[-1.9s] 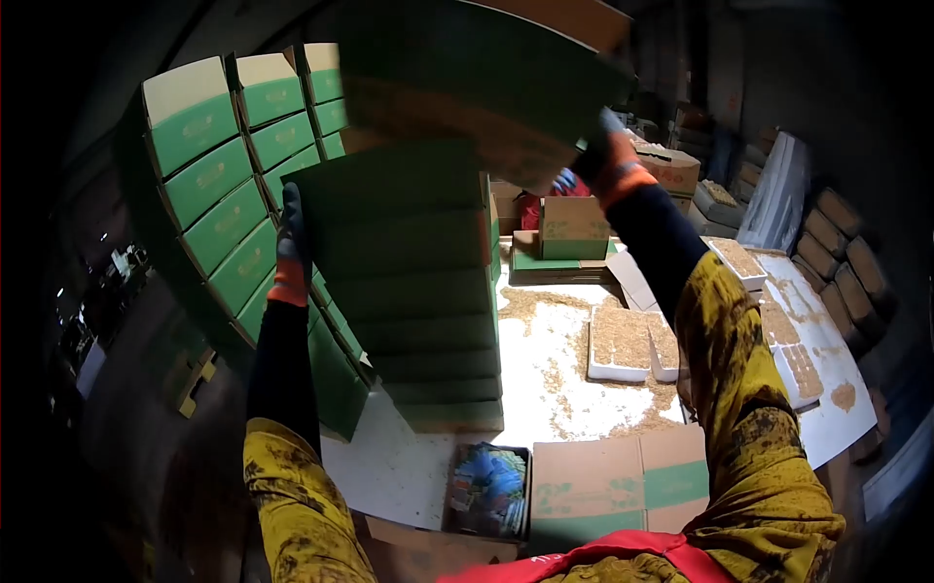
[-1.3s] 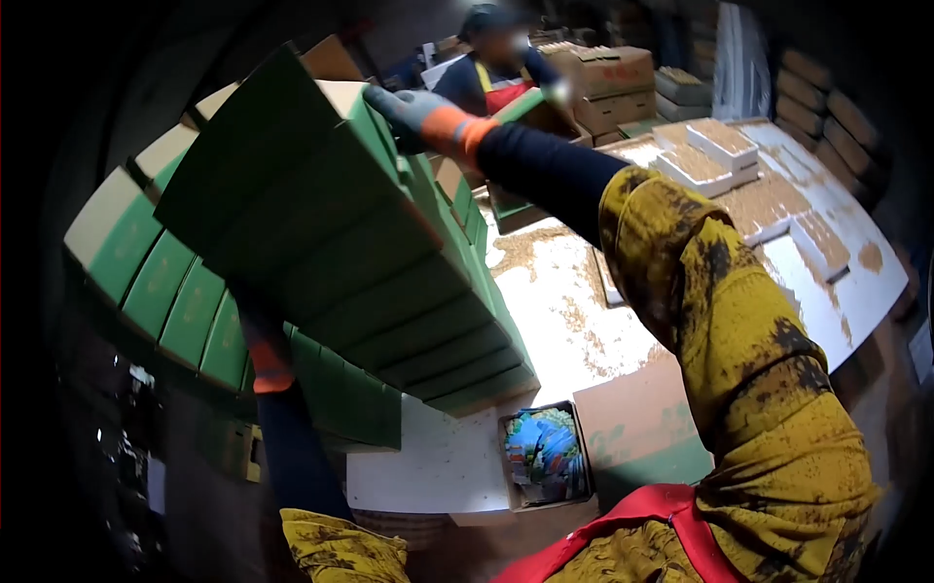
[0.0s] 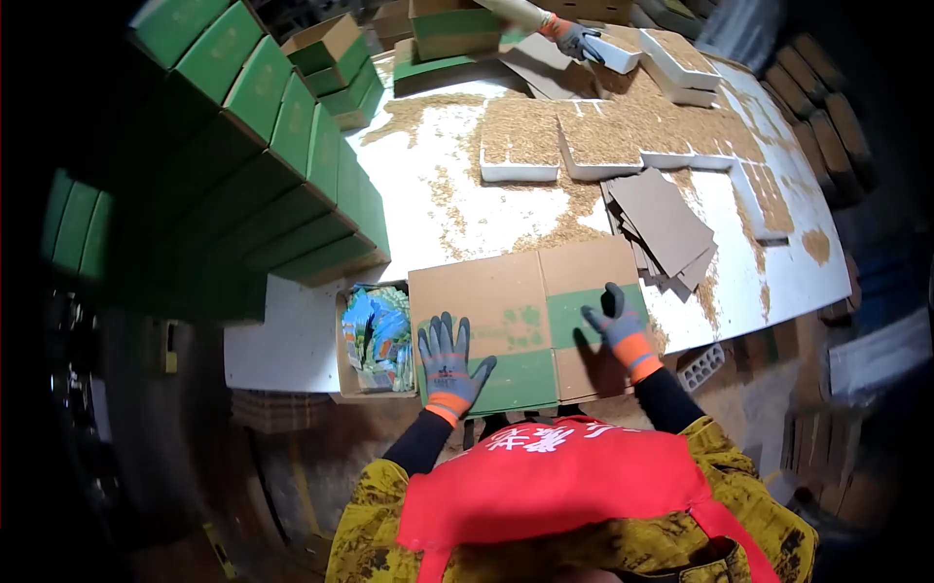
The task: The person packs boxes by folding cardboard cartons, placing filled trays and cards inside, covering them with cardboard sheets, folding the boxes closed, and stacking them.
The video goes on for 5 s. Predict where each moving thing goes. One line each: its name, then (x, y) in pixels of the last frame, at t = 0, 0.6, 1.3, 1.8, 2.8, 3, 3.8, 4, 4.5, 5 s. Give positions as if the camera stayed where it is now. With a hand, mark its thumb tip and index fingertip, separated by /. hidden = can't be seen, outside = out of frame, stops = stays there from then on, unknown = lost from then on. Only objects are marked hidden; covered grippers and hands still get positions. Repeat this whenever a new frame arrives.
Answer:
green and brown cardboard box: (528, 324) (553, 331) (575, 330) (581, 349) (557, 340) (527, 298) (485, 345) (486, 339) (500, 327) (506, 320)
white foam tray filled with husks: (765, 200) (765, 200) (765, 200) (765, 200) (765, 200) (765, 200) (770, 197) (767, 232) (745, 299) (688, 271)
left hand: (490, 360)/(462, 320) (477, 350)/(446, 319) (466, 338)/(472, 320) (419, 323)/(396, 336) (468, 345)/(424, 320) (363, 345)/(387, 309) (395, 333)/(387, 314) (399, 324)/(390, 308) (413, 315)/(410, 302) (417, 315)/(420, 292)
right hand: (596, 306)/(617, 283) (638, 291)/(644, 270) (608, 321)/(624, 246) (688, 413)/(688, 404) (643, 256)/(627, 248) (648, 292)/(635, 269) (755, 229)/(767, 227) (753, 270)/(764, 270) (753, 340)/(753, 341) (750, 344)/(747, 320)

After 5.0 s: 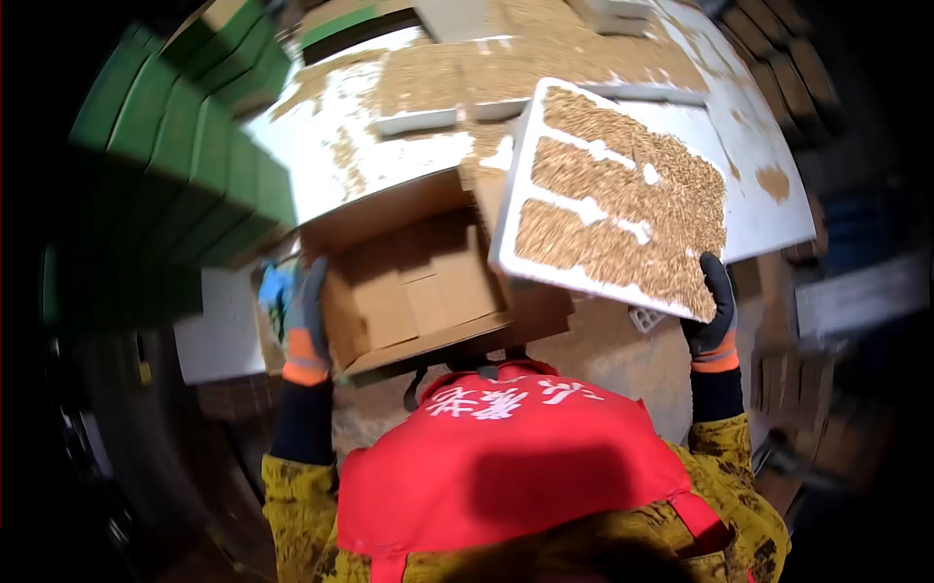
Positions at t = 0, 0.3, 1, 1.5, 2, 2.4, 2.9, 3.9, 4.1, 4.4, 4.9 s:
green and brown cardboard box: (409, 277) (418, 287) (451, 277) (451, 277) (451, 277) (451, 277) (442, 273) hidden hidden hidden hidden
white foam tray filled with husks: (616, 197) (492, 239) (457, 279) (448, 283) (448, 283) hidden hidden hidden hidden hidden hidden
cardboard cover sheet: (592, 147) (592, 147) (592, 147) (597, 144) (594, 154) (418, 252) (442, 282) hidden hidden hidden hidden
left hand: (311, 286)/(313, 261) (319, 270)/(323, 242) (266, 346)/(257, 348) (271, 345)/(265, 345) (236, 318)/(230, 311) (284, 323)/(275, 294) (394, 316)/(363, 299) unknown
right hand: (703, 280)/(696, 252) (653, 241)/(627, 210) (532, 260)/(541, 238) (594, 170)/(615, 135) (637, 164)/(625, 137) (513, 288)/(472, 286) (522, 207)/(521, 164) unknown

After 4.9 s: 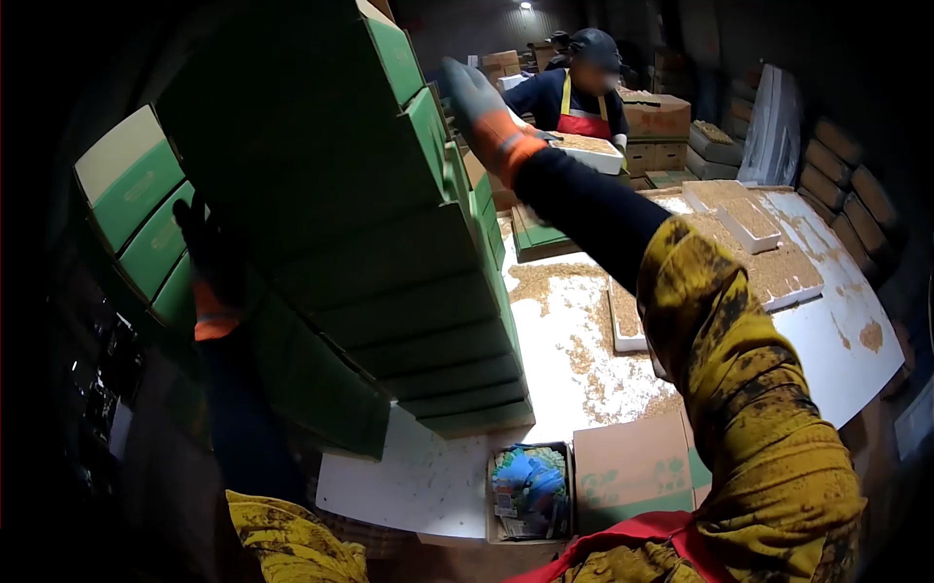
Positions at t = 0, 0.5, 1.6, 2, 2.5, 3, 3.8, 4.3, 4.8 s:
green and brown cardboard box: (642, 474) (642, 474) (692, 460) (753, 402) (736, 436) (762, 467) (709, 486) (730, 443) (640, 482)
left hand: (207, 226)/(209, 197) (237, 249)/(224, 233) (640, 488)/(620, 460) (680, 438)/(674, 412) (688, 451)/(671, 449) (678, 476)/(662, 477) (589, 482)/(564, 468) (629, 482)/(614, 460) (583, 489)/(577, 475)
right hand: (446, 66)/(441, 69) (473, 175)/(469, 143) (750, 436)/(752, 422) (776, 384)/(770, 373) (773, 444)/(777, 404) (804, 501)/(805, 485) (742, 488)/(732, 459) (781, 454)/(780, 430) (803, 359)/(796, 346)

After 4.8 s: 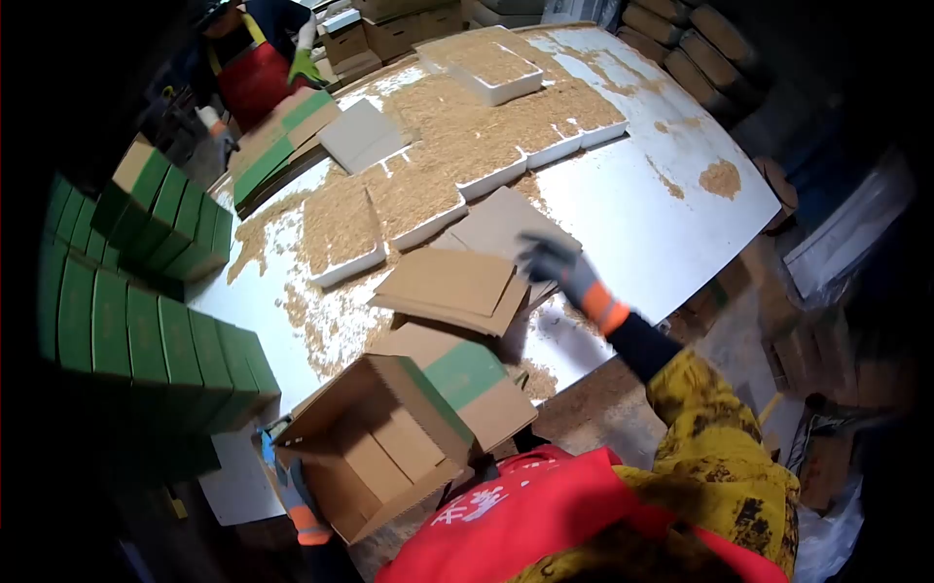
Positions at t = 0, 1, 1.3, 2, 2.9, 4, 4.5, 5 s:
green and brown cardboard box: (372, 445) (367, 448) (374, 439) (371, 438) (425, 445) (408, 446) stops
white foam tray filled with husks: (536, 127) (546, 130) (603, 193) (657, 290) (384, 499) (412, 442) (412, 442) hidden
cardboard cover sheet: (450, 281) (450, 281) (450, 281) (450, 281) hidden (471, 260) (434, 251) (403, 451)
small colorful printed card: hidden hidden hidden hidden hidden (270, 490) (237, 501) hidden
left hand: (305, 473)/(298, 458) (288, 462)/(280, 455) (294, 456)/(284, 450) (297, 458)/(295, 443) (300, 480)/(307, 458) (284, 502)/(278, 505) (248, 519)/(245, 509) (300, 519)/(288, 494)
right hand: (534, 257)/(523, 234) (551, 156)/(555, 140) (624, 240)/(628, 225) (695, 322)/(693, 307) (417, 506)/(397, 423) (499, 297)/(487, 264) (508, 283)/(482, 261) (461, 471)/(438, 467)

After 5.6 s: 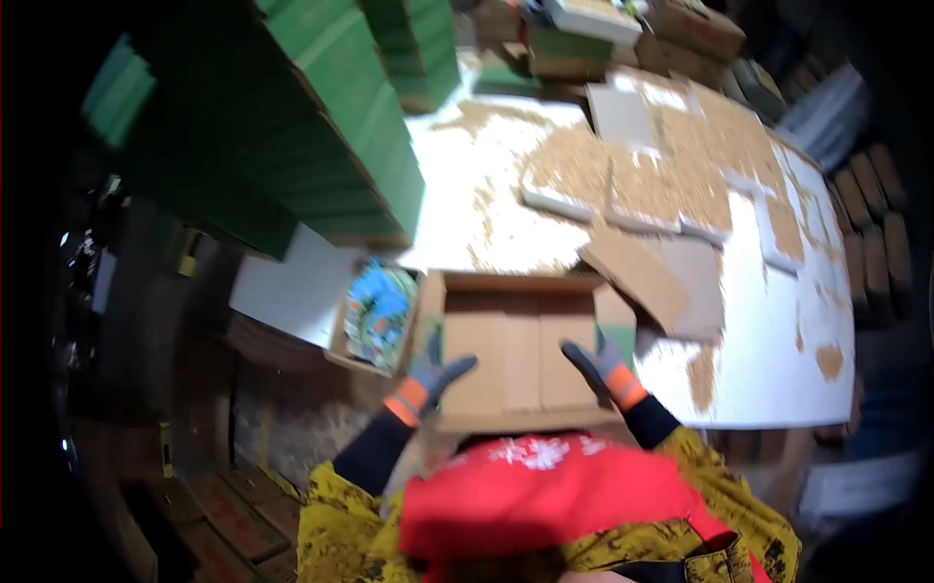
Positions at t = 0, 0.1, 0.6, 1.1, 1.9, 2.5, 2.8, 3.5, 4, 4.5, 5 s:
green and brown cardboard box: (522, 350) (523, 338) outside hidden hidden hidden hidden hidden hidden hidden hidden
stack of green boxes: (306, 124) (306, 124) (306, 124) (306, 124) (306, 124) (280, 149) (266, 156) (192, 213) (179, 214) (186, 227) (177, 245)
left hand: (472, 366)/(440, 330) (471, 352)/(449, 325) (126, 79)/(126, 71) unknown
right hand: (564, 351)/(583, 328) (580, 344)/(585, 321) outside unknown

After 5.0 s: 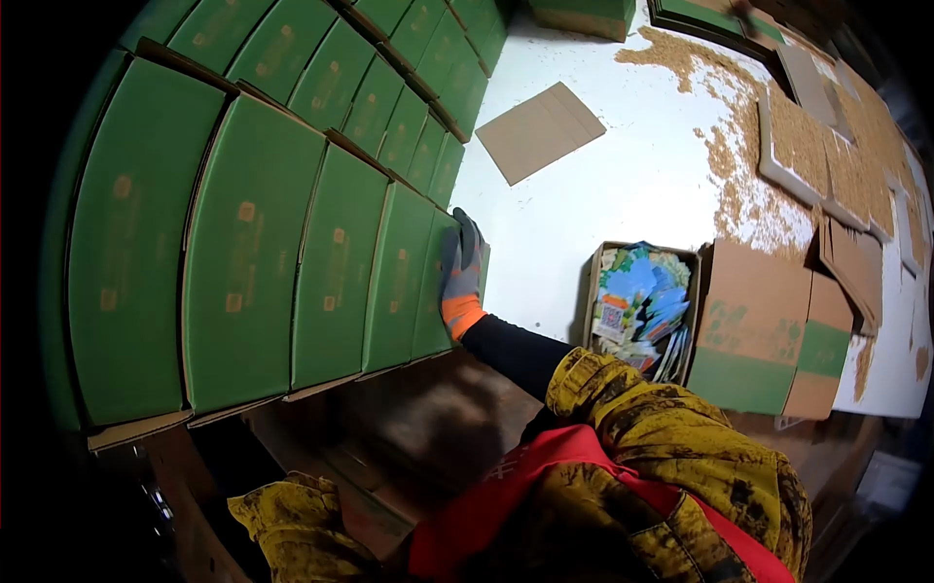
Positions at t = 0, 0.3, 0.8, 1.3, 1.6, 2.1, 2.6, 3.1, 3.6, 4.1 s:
green and brown cardboard box: (771, 332) (771, 332) (771, 332) (771, 332) (771, 332) (771, 332) (771, 332) (781, 334) (852, 320) (861, 378)
stack of green boxes: (255, 255) (242, 252) (237, 256) (249, 266) (178, 217) stops
left hand: (154, 348)/(135, 349) (154, 322)/(137, 320) (155, 302)/(140, 299) (172, 277)/(156, 270) (212, 299)/(203, 285) (344, 363)/(342, 344) (655, 352)/(639, 320) (754, 318)/(713, 288) (864, 339)/(864, 299) (865, 370)/(858, 356)
right hand: (451, 233)/(458, 214) (419, 238)/(434, 217) (390, 234)/(409, 214) (429, 265)/(435, 255) (407, 265)/(424, 252) (434, 285)/(440, 267) (763, 406)/(767, 366) (838, 356)/(842, 342) (889, 337)/(893, 314) (868, 447)/(890, 417)

